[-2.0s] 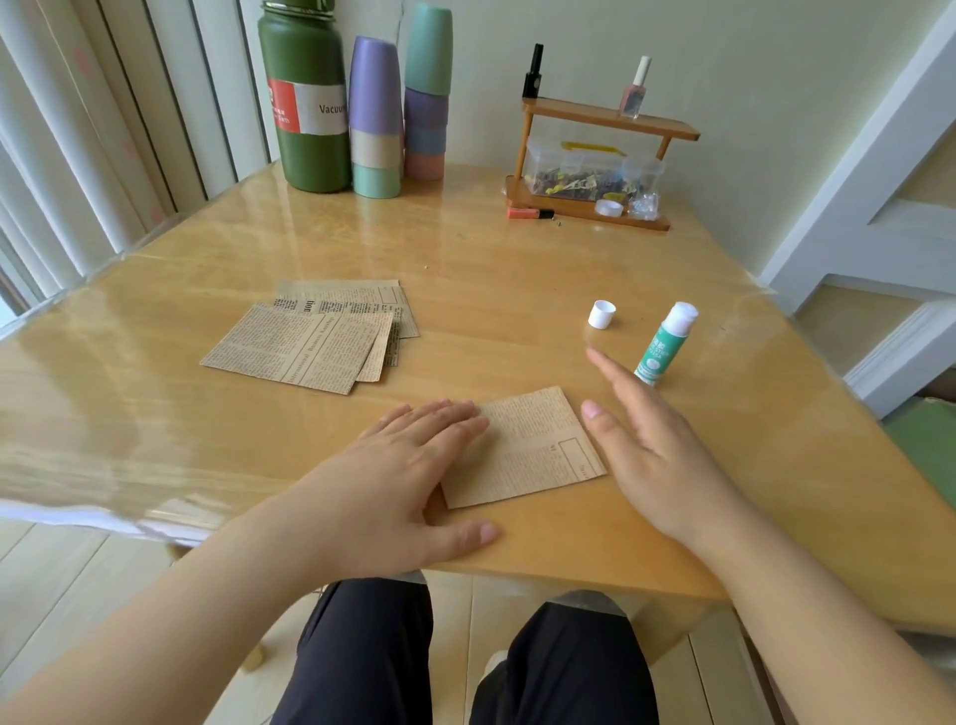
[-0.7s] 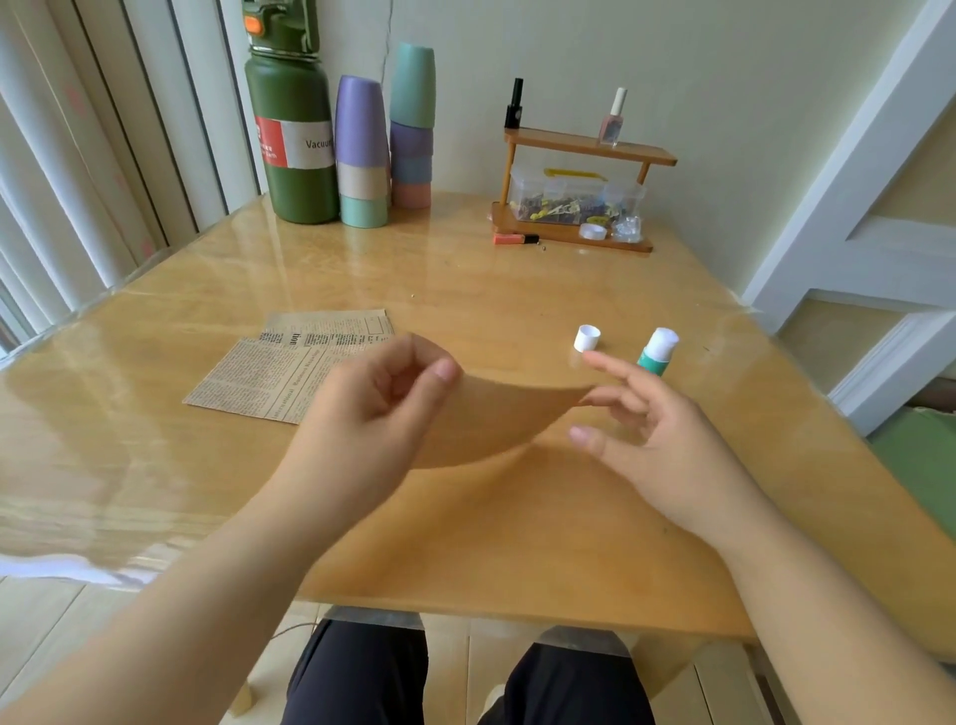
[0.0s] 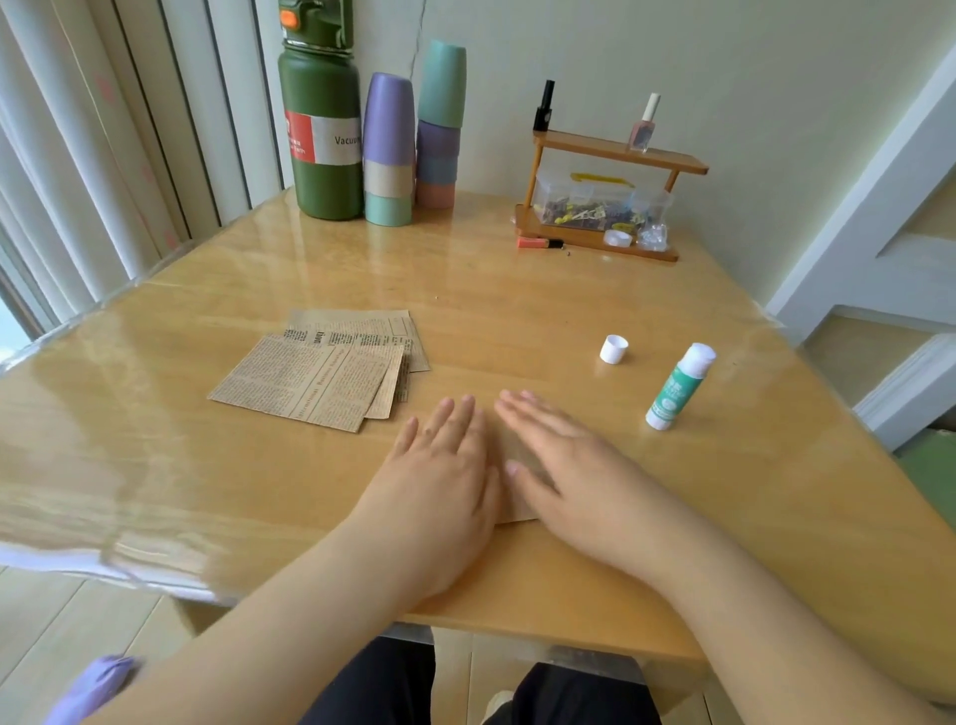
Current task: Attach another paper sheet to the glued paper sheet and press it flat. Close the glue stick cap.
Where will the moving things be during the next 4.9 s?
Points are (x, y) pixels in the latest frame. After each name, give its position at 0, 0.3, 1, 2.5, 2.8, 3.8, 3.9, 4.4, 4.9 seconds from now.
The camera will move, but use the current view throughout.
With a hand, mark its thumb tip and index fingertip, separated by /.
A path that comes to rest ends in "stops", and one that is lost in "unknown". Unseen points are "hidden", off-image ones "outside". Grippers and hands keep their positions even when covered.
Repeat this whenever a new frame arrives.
brown newsprint paper sheet: (505, 466) (505, 466) (505, 466) (505, 466) (505, 466) (520, 476) (520, 488) (510, 558) (371, 382)
left hand: (498, 450)/(485, 381) (498, 490)/(484, 398) (512, 468)/(496, 381) (509, 473)/(499, 378) (498, 492)/(484, 398) (499, 551)/(509, 428) (502, 575)/(511, 447) (457, 603)/(457, 566) (340, 349)/(325, 338)
right hand: (502, 454)/(489, 387) (513, 483)/(498, 404) (515, 443)/(510, 375) (538, 444)/(512, 379) (530, 479)/(509, 405) (588, 471)/(575, 412) (585, 478)/(569, 418) (597, 491)/(565, 460) (692, 436)/(745, 411)

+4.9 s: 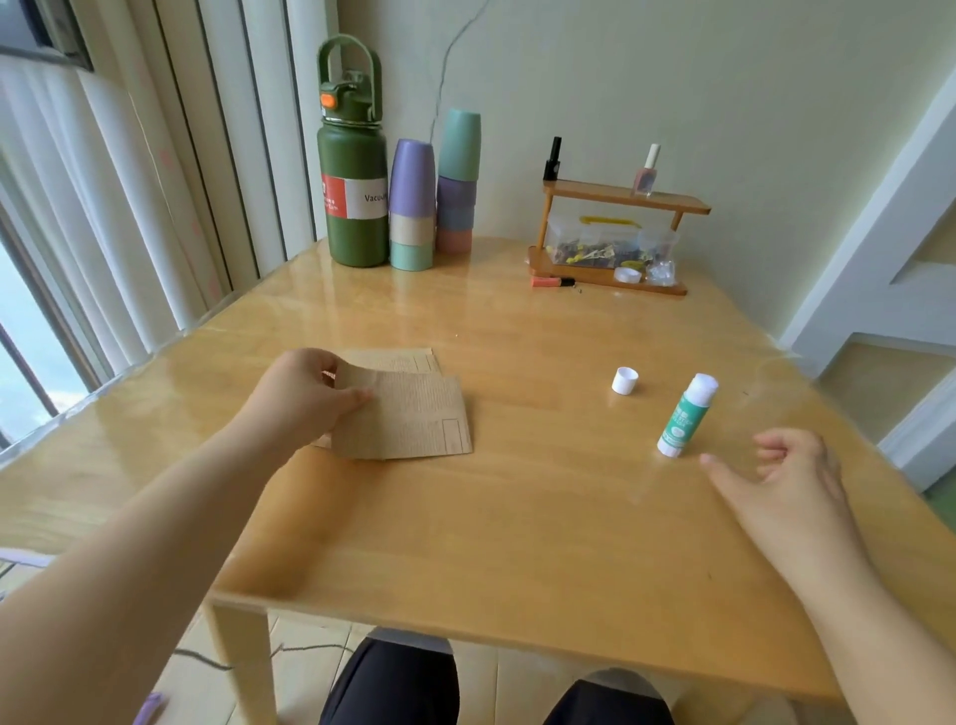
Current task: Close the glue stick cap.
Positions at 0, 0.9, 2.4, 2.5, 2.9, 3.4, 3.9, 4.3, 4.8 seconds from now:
green and white glue stick: (686, 417) (593, 332) (572, 337) (576, 339) (571, 331) stops
left hand: (371, 384)/(358, 375) (600, 317)/(617, 336) (583, 316)/(578, 335) (586, 318)/(583, 337) (583, 315)/(577, 333) (585, 319)/(577, 338) (584, 321)/(572, 340) (584, 326)/(573, 345) (579, 322)/(575, 336)
right hand: (701, 461)/(751, 437) (594, 334)/(562, 360) (572, 368)/(595, 370) (574, 375)/(601, 371) (608, 332)/(574, 381) (618, 320)/(557, 379) (552, 376)/(593, 369) (584, 343)/(574, 372) (584, 336)/(572, 363)

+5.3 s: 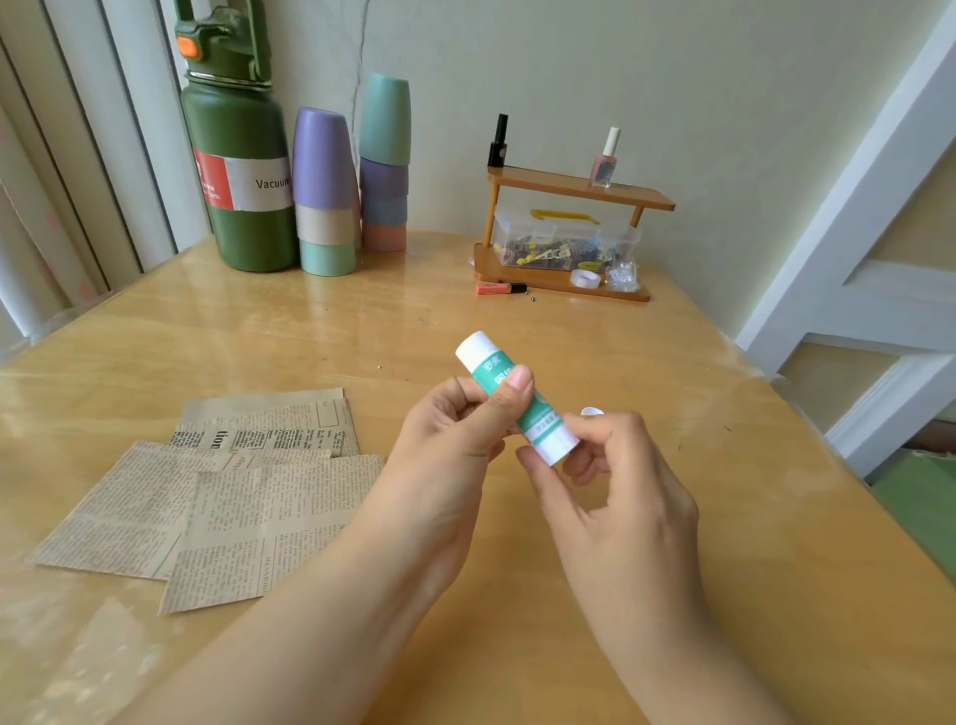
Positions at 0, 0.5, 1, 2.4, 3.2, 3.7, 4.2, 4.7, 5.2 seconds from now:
green and white glue stick: (517, 398) (516, 396) (514, 399) (520, 416) (545, 445) (536, 452) (594, 497) (596, 507) (566, 458)
white glue stick cap: (592, 413) (592, 413) (592, 413) (581, 415) (599, 439) (589, 449) (656, 500) (653, 509) (612, 450)
left hand: (533, 379)/(520, 397) (532, 383)/(522, 399) (540, 387)/(521, 400) (548, 442)/(548, 407) (570, 469)/(578, 446) (574, 474)/(538, 467) (641, 539)/(588, 519) (652, 552)/(577, 529) (597, 477)/(590, 473)
right hand: (521, 455)/(559, 434) (524, 436)/(548, 442) (554, 432)/(535, 440) (564, 423)/(561, 403) (605, 456)/(577, 411) (593, 458)/(564, 423) (618, 390)/(525, 436) (593, 427)/(532, 444) (668, 360)/(592, 422)

